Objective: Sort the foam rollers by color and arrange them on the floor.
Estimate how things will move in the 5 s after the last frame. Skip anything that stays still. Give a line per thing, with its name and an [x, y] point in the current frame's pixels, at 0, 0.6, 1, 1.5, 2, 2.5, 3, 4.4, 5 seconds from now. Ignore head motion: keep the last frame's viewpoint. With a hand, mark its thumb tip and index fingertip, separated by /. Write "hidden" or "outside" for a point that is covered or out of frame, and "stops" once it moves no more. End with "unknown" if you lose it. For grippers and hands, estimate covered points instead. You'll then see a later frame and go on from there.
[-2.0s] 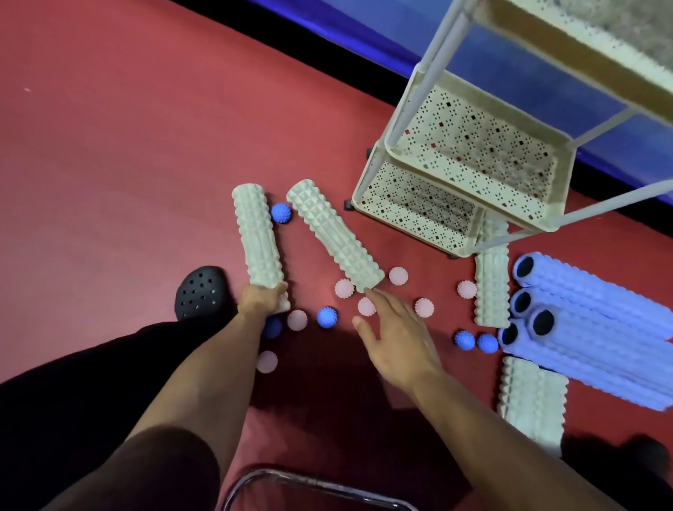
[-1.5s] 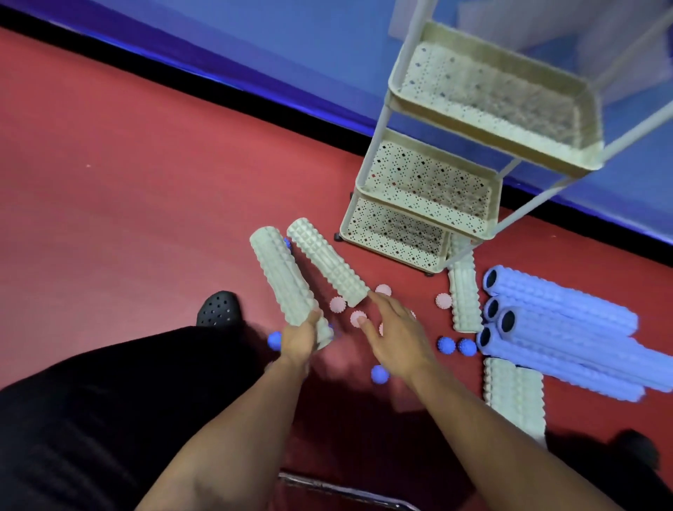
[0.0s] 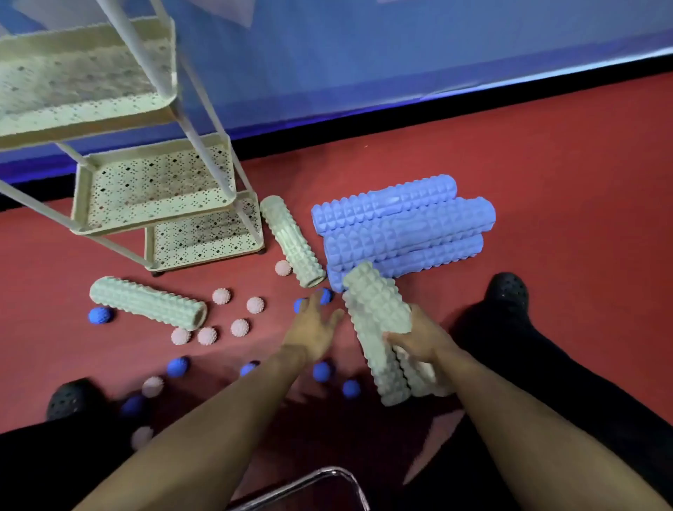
pale green foam roller: [391, 319] [430, 320] [431, 326] [427, 319] [433, 306] stops
pale green foam roller: [292, 240] [292, 240] [292, 240] [292, 240] [291, 237] [290, 236] [314, 215] [453, 320] [450, 327]
left hand: [341, 312]/[327, 294] [378, 325]/[369, 323] [379, 326]/[373, 316] [372, 317]/[369, 317] [313, 261]/[299, 274] [315, 259]/[309, 271] [327, 256]/[323, 267] [393, 313]/[370, 302] [386, 321]/[362, 310]
right hand: [384, 341]/[398, 321] [412, 325]/[433, 326] [420, 337]/[436, 326] [414, 314]/[432, 311] [371, 297]/[379, 288] [366, 296]/[377, 281] [358, 255]/[369, 233] [440, 318]/[465, 311] [439, 320]/[463, 314]

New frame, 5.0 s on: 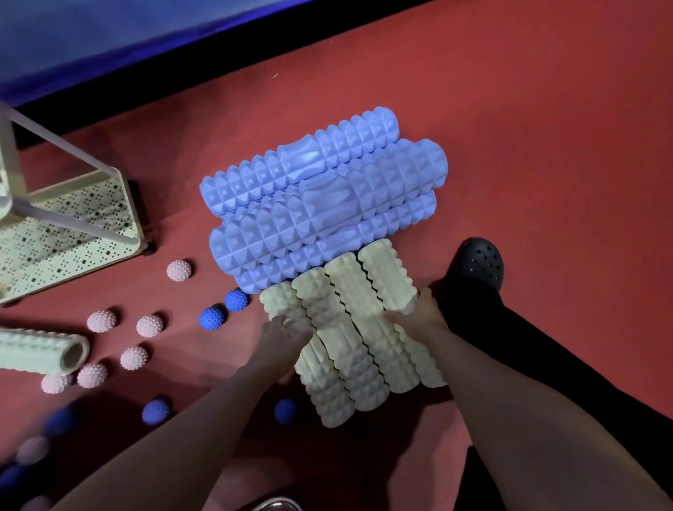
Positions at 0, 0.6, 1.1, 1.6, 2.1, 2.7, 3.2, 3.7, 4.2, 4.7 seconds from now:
pale green foam roller: [403, 311] [355, 321] [361, 319] [361, 309] stops
pale green foam roller: [32, 351] [32, 351] [32, 351] [32, 351] outside [1, 350] [6, 402] [200, 338] [310, 340] [307, 341]
left hand: [310, 332]/[284, 316] [272, 341]/[243, 324] [252, 350]/[227, 330] [63, 394]/[62, 390] outside/[15, 362] [23, 354]/[23, 357] [3, 455]/[23, 441] [217, 483]/[186, 430] [302, 427]/[291, 396] [291, 336]/[306, 343]
right hand: [382, 314]/[415, 297] [335, 333]/[368, 302] [314, 328]/[347, 295] [100, 371]/[116, 320] [50, 353]/[63, 308] [53, 354]/[68, 310] outside/[2, 373] [127, 435]/[194, 357] [272, 372]/[310, 323] [290, 339]/[321, 322]

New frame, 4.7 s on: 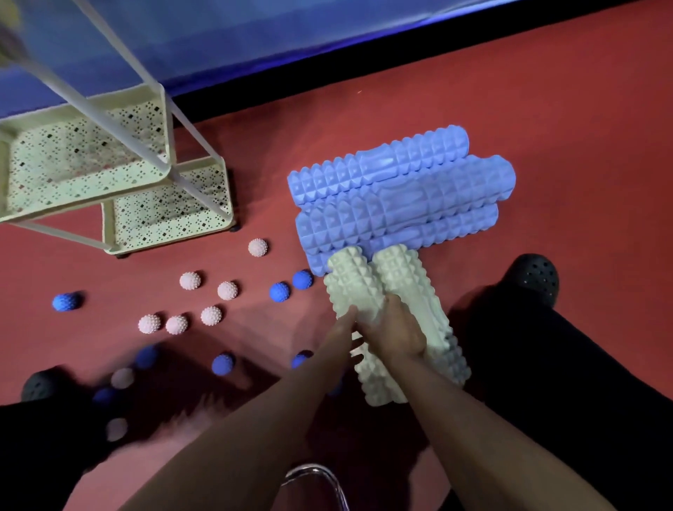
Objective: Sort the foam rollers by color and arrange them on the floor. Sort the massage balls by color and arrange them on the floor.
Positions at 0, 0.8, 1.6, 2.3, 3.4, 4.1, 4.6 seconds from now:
pale green foam roller: [366, 321] [372, 328] [368, 284] stops
blue spiky massage ball: [65, 302] [65, 302] [65, 302] [65, 302] [65, 302] [62, 299] [113, 303]
left hand: [357, 310]/[368, 321] [362, 306]/[366, 315] [217, 383]/[212, 348] outside/[2, 421] [22, 310]/[21, 299] [75, 306]/[72, 295] [120, 304]/[116, 300]
right hand: [356, 313]/[383, 305] [391, 309]/[417, 285] [260, 359]/[270, 316] outside [64, 293]/[76, 266] [137, 322]/[148, 301] [140, 321]/[150, 310]

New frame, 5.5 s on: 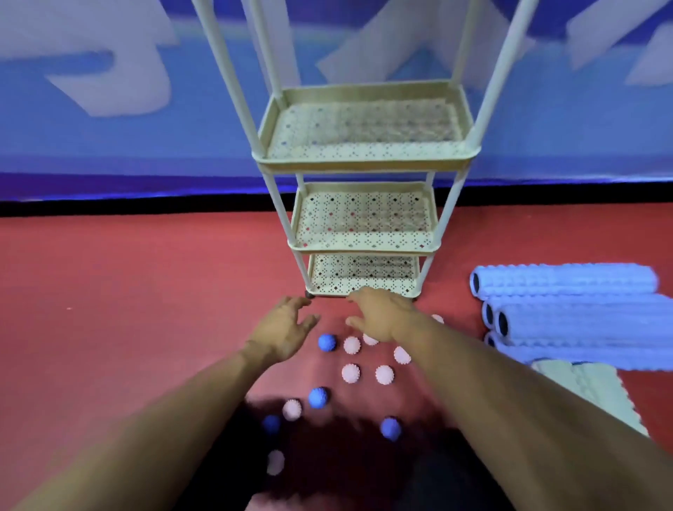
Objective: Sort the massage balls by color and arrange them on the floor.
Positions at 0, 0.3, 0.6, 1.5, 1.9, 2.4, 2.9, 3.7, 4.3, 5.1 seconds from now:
blue spiky massage ball: [327, 342] [327, 342] [327, 342] [327, 342] [327, 342] [335, 360] [357, 356] [366, 355] stops
blue spiky massage ball: [318, 397] [318, 397] [318, 397] [318, 397] [318, 397] [318, 397] [318, 397] [318, 397] [330, 373] [348, 354]
blue spiky massage ball: [390, 428] [390, 428] [390, 428] [390, 428] [390, 428] [390, 428] [390, 428] [390, 428] [398, 383] [398, 358]
pink spiky massage ball: [350, 373] [350, 373] [350, 373] [359, 363] [368, 379] stops
pink spiky massage ball: [385, 374] [385, 374] [385, 374] [379, 360] [381, 360] [381, 360] [381, 360] [380, 364] stops
pink spiky massage ball: [403, 355] [403, 355] [403, 355] [403, 355] [405, 351] [408, 346] [386, 343] stops
left hand: [317, 315]/[308, 303] [311, 329]/[296, 313] [322, 332]/[313, 322] [365, 373]/[359, 359] [355, 352]/[346, 349] [345, 360]/[332, 356] [360, 359]/[349, 350] [338, 368]/[335, 359] [336, 382]/[328, 366] [352, 357]/[344, 347]
right hand: [348, 317]/[351, 297] [370, 347]/[372, 312] [395, 352]/[393, 326] [376, 369]/[376, 352] [383, 358]/[390, 336] [407, 353]/[402, 336] [387, 347]/[388, 336] [373, 371]/[376, 362] [394, 385]/[398, 379] [400, 354]/[405, 345]

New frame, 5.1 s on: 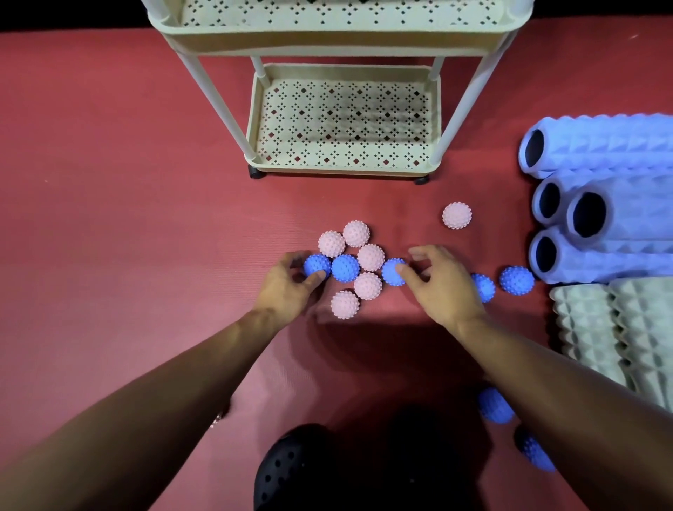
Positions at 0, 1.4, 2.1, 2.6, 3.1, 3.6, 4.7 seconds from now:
blue spiky massage ball: [197, 363] [197, 363] [197, 363] [197, 363] hidden hidden [198, 386]
blue spiky massage ball: [482, 288] [391, 236] [385, 233] stops
blue spiky massage ball: [516, 279] hidden [413, 238] stops
blue spiky massage ball: [394, 272] [411, 275] [406, 272] [400, 262] stops
pink spiky massage ball: [228, 341] [228, 341] [228, 341] [236, 338] [300, 309] [320, 296] [316, 297]
pink spiky massage ball: [217, 418] [217, 418] [217, 418] [217, 418] [217, 418] hidden [197, 418]
left hand: [322, 272]/[312, 256] [318, 261]/[305, 250] [278, 288]/[274, 280] [250, 353]/[250, 328] [310, 294]/[306, 298] [316, 294]/[309, 289] [219, 383]/[221, 380]
right hand: [399, 268]/[407, 253] [388, 245]/[399, 223] [404, 270]/[413, 248] [399, 269]/[407, 249] [399, 256]/[407, 243] [404, 261]/[410, 250] [310, 327]/[309, 307]

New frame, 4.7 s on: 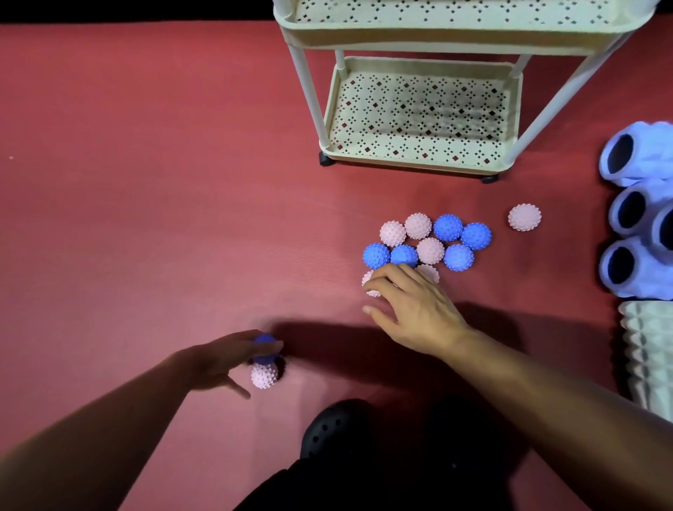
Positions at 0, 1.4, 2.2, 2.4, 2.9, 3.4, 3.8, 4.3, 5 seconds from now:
blue spiky massage ball: [264, 348] [365, 231] stops
blue spiky massage ball: [546, 410] [546, 410] [546, 410] [546, 410] [535, 415] [525, 323] [477, 298] [458, 284] [465, 286]
blue spiky massage ball: [593, 462] [593, 462] [593, 462] [574, 444] [530, 401] [490, 363] [453, 324] [438, 304] [450, 307]
pink spiky massage ball: [264, 374] [349, 257] [354, 262] [355, 263] stops
left hand: [282, 348]/[280, 347] [367, 220]/[354, 235] [365, 218]/[342, 208] [408, 241]/[389, 225] [426, 262]/[410, 249] [445, 289]/[437, 294] [454, 321]/[454, 326] [431, 305]/[435, 312] [450, 284]/[433, 290]
right hand: [369, 308]/[370, 290] [431, 265]/[433, 249] [509, 351]/[519, 324] [540, 408]/[566, 381] [525, 423]/[540, 401] [528, 316]/[522, 318] [473, 292]/[478, 295] [455, 286]/[465, 277] [520, 230]/[531, 205]

